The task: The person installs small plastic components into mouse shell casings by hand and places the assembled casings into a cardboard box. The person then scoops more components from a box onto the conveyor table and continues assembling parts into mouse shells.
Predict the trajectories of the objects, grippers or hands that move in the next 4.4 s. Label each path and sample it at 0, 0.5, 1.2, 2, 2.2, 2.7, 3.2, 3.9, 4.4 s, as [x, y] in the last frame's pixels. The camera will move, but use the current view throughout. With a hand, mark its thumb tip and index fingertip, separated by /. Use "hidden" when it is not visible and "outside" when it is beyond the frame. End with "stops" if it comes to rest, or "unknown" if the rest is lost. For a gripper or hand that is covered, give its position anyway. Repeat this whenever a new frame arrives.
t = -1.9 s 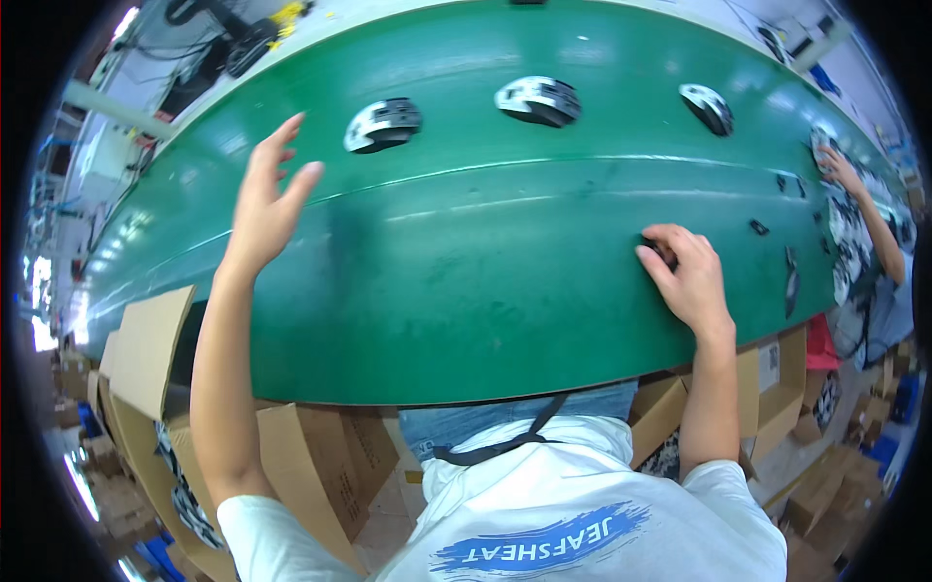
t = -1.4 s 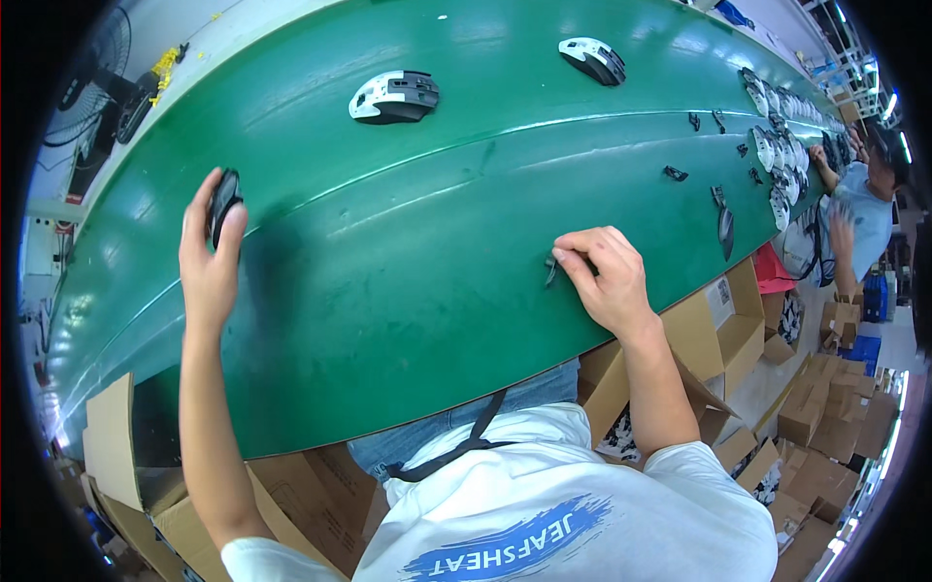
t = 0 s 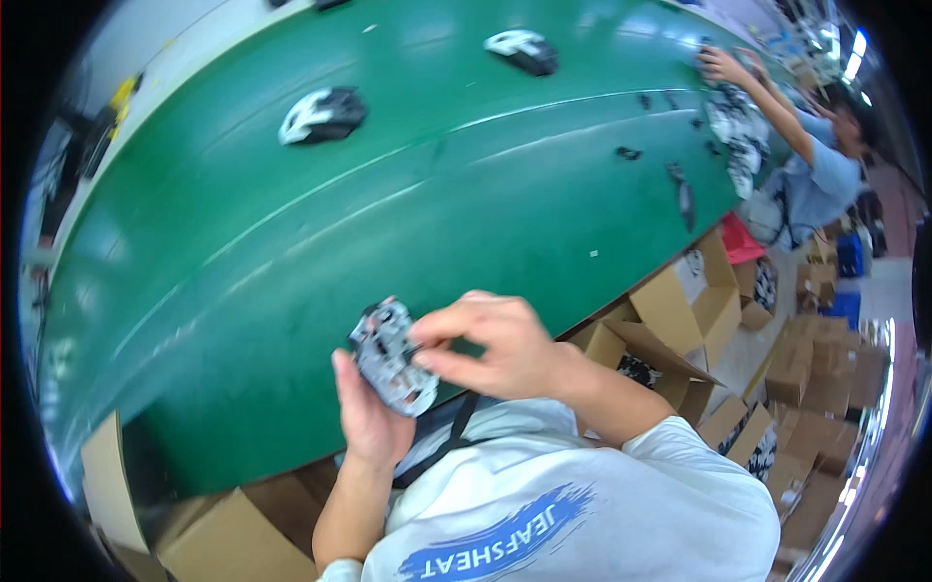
white and black mouse shell: [393, 356] [398, 374] [394, 374] [390, 358] [390, 350] [364, 353] [206, 478] [310, 416] [173, 492]
small black plastic insert: [396, 345] [397, 373] [392, 368] [389, 354] [389, 351] [364, 350] [204, 475] [307, 412] hidden
left hand: [323, 356]/[378, 312] [334, 361]/[395, 324] [328, 366]/[382, 328] [330, 367]/[370, 310] [337, 355]/[371, 307] [285, 347]/[344, 302] [165, 499]/[172, 428] [218, 447]/[280, 359] [140, 536]/[131, 479]
right hand: [422, 362]/[409, 334] [420, 369]/[415, 366] [424, 375]/[401, 368] [438, 396]/[412, 386] [438, 387]/[416, 385] [458, 322]/[439, 318] [445, 301]/[430, 291] [388, 452]/[347, 438] [376, 423]/[319, 395]

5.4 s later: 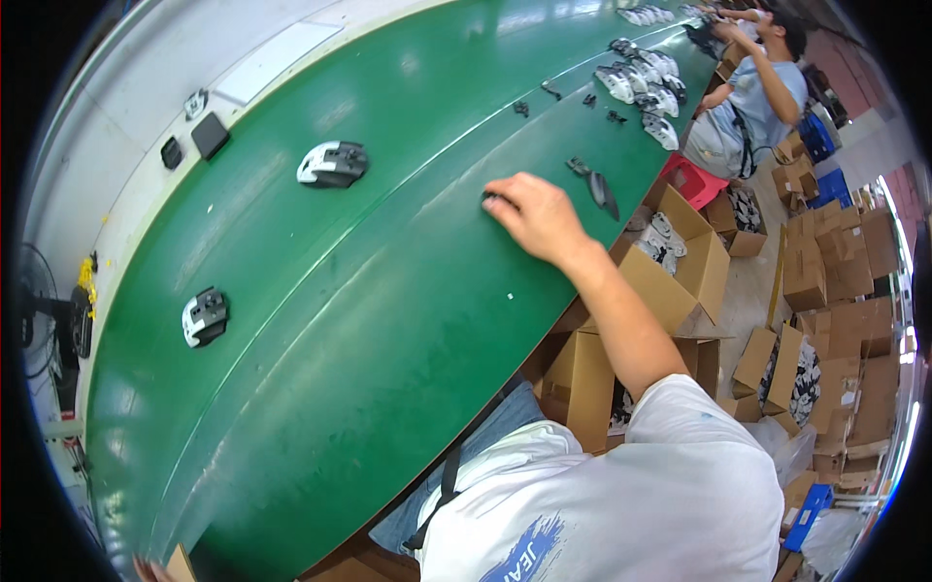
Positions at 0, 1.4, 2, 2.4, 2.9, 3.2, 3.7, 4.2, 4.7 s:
white and black mouse shell: [205, 316] [320, 425] [351, 442] [338, 450] [358, 451] [363, 450] [361, 452] [341, 451] [347, 459]
small black plastic insert: [491, 196] [325, 452] [343, 455] [337, 450] [348, 457] [353, 448] [341, 463] [327, 459] [323, 460]
right hand: [486, 205]/[487, 192] [345, 447]/[341, 437] [350, 448]/[351, 444] [352, 457]/[357, 449] [368, 451]/[373, 445] [372, 441]/[379, 442] [368, 457]/[357, 450] [388, 474]/[361, 479] [404, 481]/[366, 479]

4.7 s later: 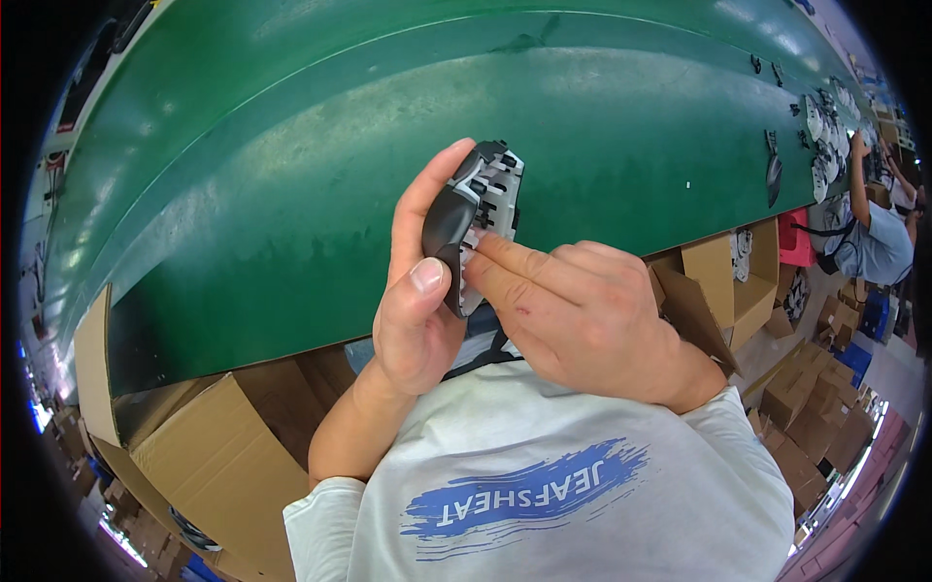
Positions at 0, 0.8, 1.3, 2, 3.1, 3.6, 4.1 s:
white and black mouse shell: [472, 221] [439, 199] [412, 240] [253, 375] [314, 340] [291, 372] [110, 495]
small black plastic insert: [447, 200] [439, 196] [415, 232] [246, 381] [302, 337] [282, 371] hidden
left hand: [429, 262]/[455, 144] [339, 200]/[416, 117] [288, 225]/[389, 137] [199, 414]/[196, 313] [238, 396]/[261, 274] [205, 410]/[213, 296] [119, 512]/[103, 492]
right hand: [518, 294]/[481, 263] [508, 265]/[485, 245] [529, 207]/[519, 191] [517, 200]/[503, 189] [398, 387]/[349, 376] [411, 378]/[355, 382] [525, 195]/[504, 178]

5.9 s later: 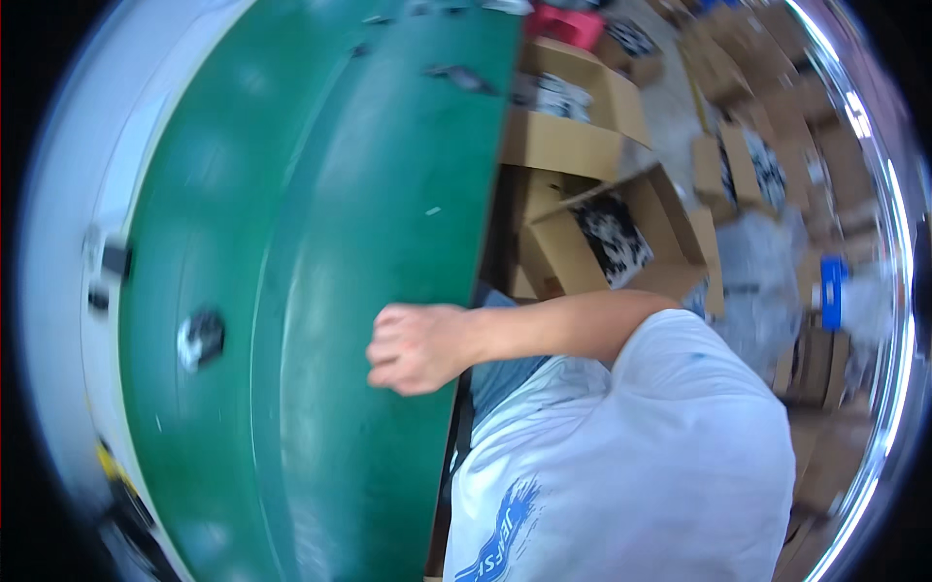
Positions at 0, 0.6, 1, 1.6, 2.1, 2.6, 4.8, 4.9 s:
cardboard box of black parts: [612, 244] [623, 247] [651, 236] [615, 263] [621, 269] stops
handful of black plastic parts: hidden hidden hidden hidden [553, 310] [539, 284] [367, 200] [372, 195]
left hand: outside [504, 291]/[504, 243] [614, 229]/[621, 211] [569, 297]/[553, 292] [548, 265]/[515, 261] [544, 257]/[530, 269] [302, 207]/[310, 202] [299, 207]/[307, 202]
right hand: [396, 379]/[389, 375] [585, 250]/[597, 247] [596, 298]/[589, 305] [585, 285]/[592, 289] [580, 313]/[586, 318] [574, 268]/[567, 274] [420, 107]/[406, 96] [423, 107]/[404, 96]

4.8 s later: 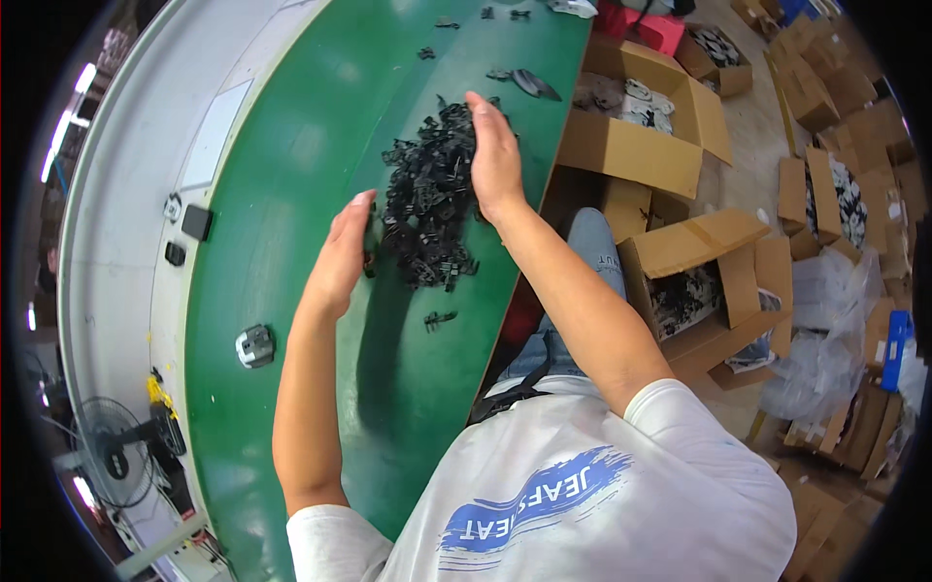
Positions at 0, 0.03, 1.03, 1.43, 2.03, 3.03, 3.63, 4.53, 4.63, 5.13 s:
handful of black plastic parts: [428, 196] [434, 192] [444, 168] stops
handful of black plastic parts: hidden hidden hidden hidden hidden [623, 319] [644, 299] [754, 280] [741, 248] [383, 296]
left hand: [361, 200]/[373, 195] [358, 200]/[370, 194] [531, 224]/[547, 185] [704, 302]/[702, 304] [692, 312]/[682, 296] [634, 292]/[640, 271] [660, 279]/[646, 282] [758, 250]/[753, 243] [739, 220]/[732, 207] [333, 309]/[332, 289]
right hand: [477, 110]/[466, 98] [479, 109]/[464, 98] [739, 294]/[731, 286] [680, 306]/[679, 309] [648, 300]/[641, 289] [634, 338]/[627, 354] [655, 308]/[644, 294] [771, 295]/[760, 268] [764, 265]/[748, 233] [413, 260]/[385, 252]

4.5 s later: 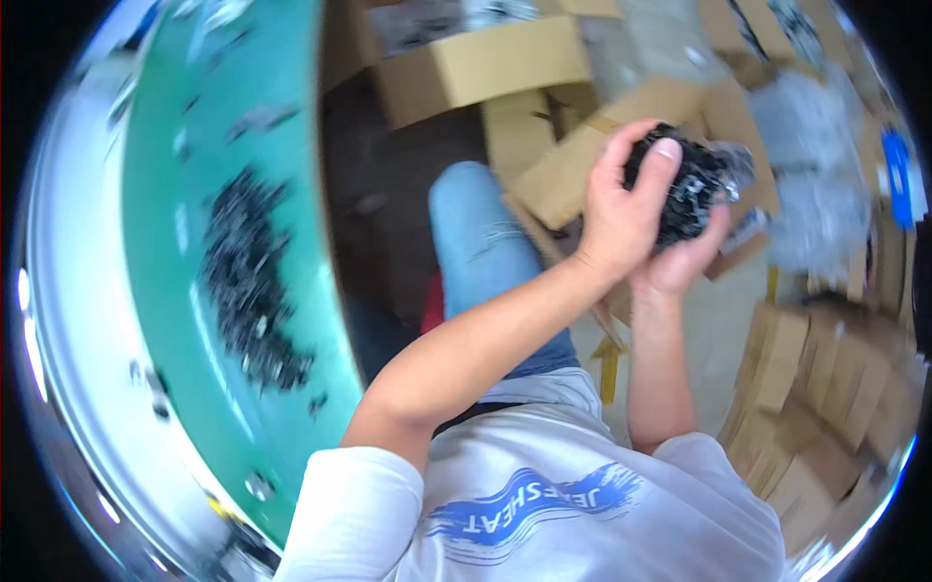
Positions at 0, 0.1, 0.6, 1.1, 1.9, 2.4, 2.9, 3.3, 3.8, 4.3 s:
white and black mouse shell: [259, 486] [259, 486] [259, 486] [259, 486] [259, 486] [259, 486] [259, 486] [259, 486] [282, 494] [312, 513]
handful of black plastic parts: [681, 186] [621, 169] [252, 409] [253, 398] [275, 423] stops
small black plastic insert: hidden hidden hidden hidden hidden hidden hidden hidden [279, 462] [298, 531]
left hand: [666, 148]/[659, 133] [579, 137]/[568, 111] [233, 433]/[230, 410] [257, 417]/[249, 405] [301, 466]/[282, 456] [251, 406]/[230, 403] [239, 403]/[236, 401] [258, 477]/[254, 478] [275, 504]/[267, 493] [318, 538]/[284, 500]
right hand: [718, 200]/[688, 161] [678, 179]/[629, 135] [251, 372]/[240, 366] [227, 354]/[219, 336] [212, 368]/[219, 356] [228, 357]/[219, 352] [220, 382]/[216, 381] [258, 413]/[252, 414] [284, 458]/[274, 463] [298, 522]/[287, 526]

